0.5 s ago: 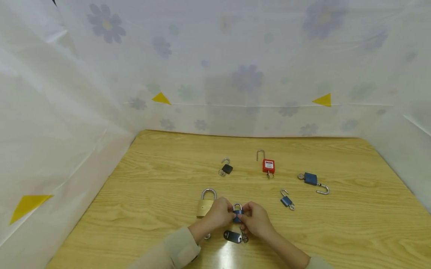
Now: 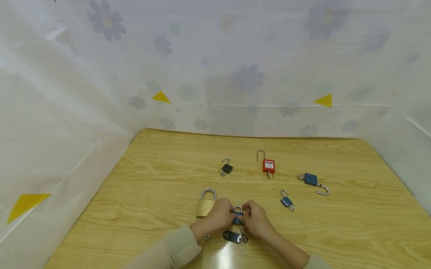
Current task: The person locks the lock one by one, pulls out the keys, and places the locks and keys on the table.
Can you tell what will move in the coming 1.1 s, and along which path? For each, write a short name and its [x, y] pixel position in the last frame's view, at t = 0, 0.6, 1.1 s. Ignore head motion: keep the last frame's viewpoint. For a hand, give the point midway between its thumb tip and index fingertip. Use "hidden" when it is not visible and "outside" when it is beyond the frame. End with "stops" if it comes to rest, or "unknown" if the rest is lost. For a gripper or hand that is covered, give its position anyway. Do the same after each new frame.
left hand: [236, 219] [235, 207] [227, 167]
right hand: [242, 214] [243, 202] [241, 168]

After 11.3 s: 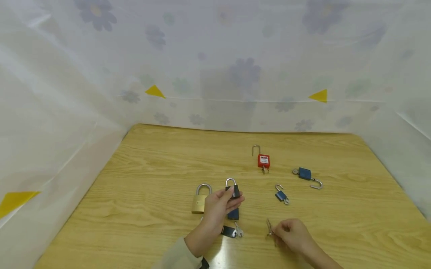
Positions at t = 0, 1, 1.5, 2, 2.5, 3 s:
black padlock: [233, 191] [242, 196] [264, 209] [265, 210] stops
left hand: [238, 188] [248, 196] [268, 210] [267, 213] [264, 214] [263, 213]
right hand: [276, 233] [275, 231] [270, 203] [270, 205] [270, 208] [268, 209]

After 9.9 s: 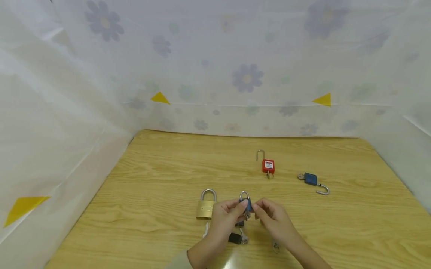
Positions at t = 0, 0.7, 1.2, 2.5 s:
small blue padlock: [246, 204] [247, 204] [246, 204] [220, 190]
small silver key: [247, 215] [246, 219] [246, 220] [245, 202]
left hand: [251, 201] [252, 202] [250, 201] [227, 188]
right hand: [255, 206] [249, 215] [248, 216] [246, 203]

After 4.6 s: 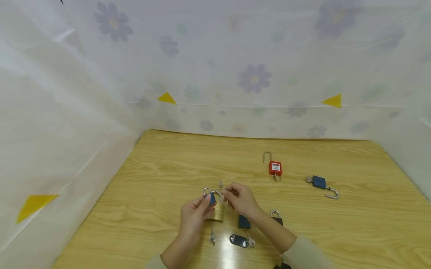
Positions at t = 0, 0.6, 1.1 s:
small blue padlock: [211, 198] [220, 185] [222, 159]
left hand: [213, 195] [223, 184] [222, 160]
right hand: [225, 192] [225, 186] [225, 162]

